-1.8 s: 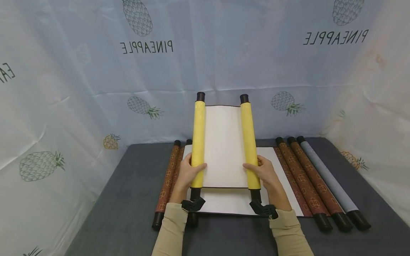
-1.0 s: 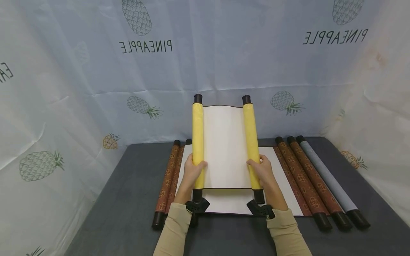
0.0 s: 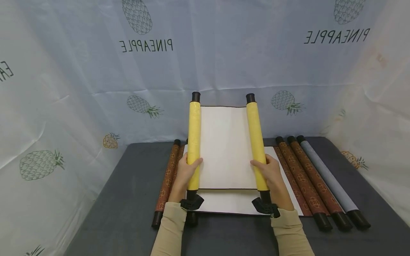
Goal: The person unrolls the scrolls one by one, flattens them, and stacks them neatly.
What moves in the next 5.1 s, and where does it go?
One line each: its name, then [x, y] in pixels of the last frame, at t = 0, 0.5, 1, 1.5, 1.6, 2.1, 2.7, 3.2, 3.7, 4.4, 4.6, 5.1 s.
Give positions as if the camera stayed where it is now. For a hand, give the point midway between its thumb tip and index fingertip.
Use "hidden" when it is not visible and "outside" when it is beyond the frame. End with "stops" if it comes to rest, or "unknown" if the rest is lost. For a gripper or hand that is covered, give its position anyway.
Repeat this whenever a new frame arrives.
left hand: [198, 157] [195, 156] [195, 155] [196, 159] [195, 159] [189, 159] [184, 159] [183, 156] [182, 157] [179, 159] [178, 158] [174, 156]
right hand: [256, 160] [257, 159] [262, 158] [263, 162] [263, 163] [267, 163] [267, 162] [267, 163] [269, 160] [273, 160] [274, 159] [277, 159]

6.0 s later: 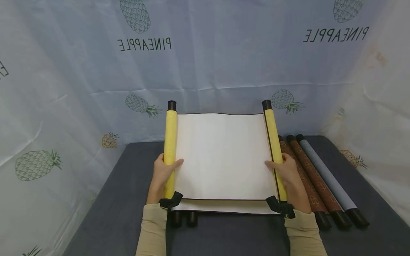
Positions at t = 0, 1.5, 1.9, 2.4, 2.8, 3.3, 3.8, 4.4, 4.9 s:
left hand: [174, 158] [164, 158] [166, 159] [166, 159] [161, 157] [161, 158] [161, 157] [157, 151] [160, 154]
right hand: [275, 160] [281, 161] [284, 159] [283, 160] [284, 159] [289, 159] [292, 155] [295, 155] [297, 155]

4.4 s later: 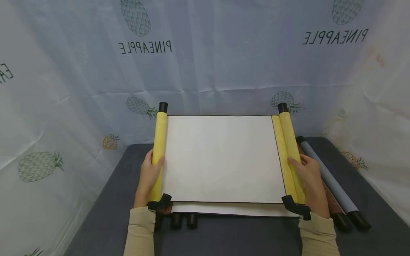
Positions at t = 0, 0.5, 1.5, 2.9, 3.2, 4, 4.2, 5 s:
left hand: [157, 153] [160, 155] [160, 156] [152, 155] [149, 156] [153, 162] [151, 162] [141, 160]

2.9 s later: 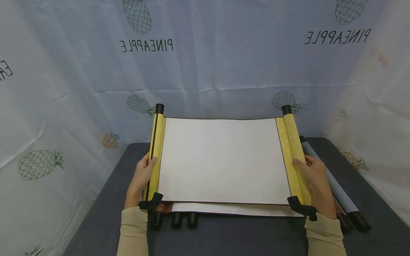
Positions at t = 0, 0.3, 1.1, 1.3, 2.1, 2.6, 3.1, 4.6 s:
yellow scroll with white paper and black end caps: [222, 160] [221, 161] [220, 162] [219, 162] [218, 163] [219, 163] [217, 169] hidden
left hand: [153, 154] [150, 155] [154, 161] [152, 161] [142, 159] [142, 155] [143, 160] unknown
right hand: [301, 158] [299, 159] [299, 159] [298, 159] [298, 159] [298, 160] [293, 165] unknown

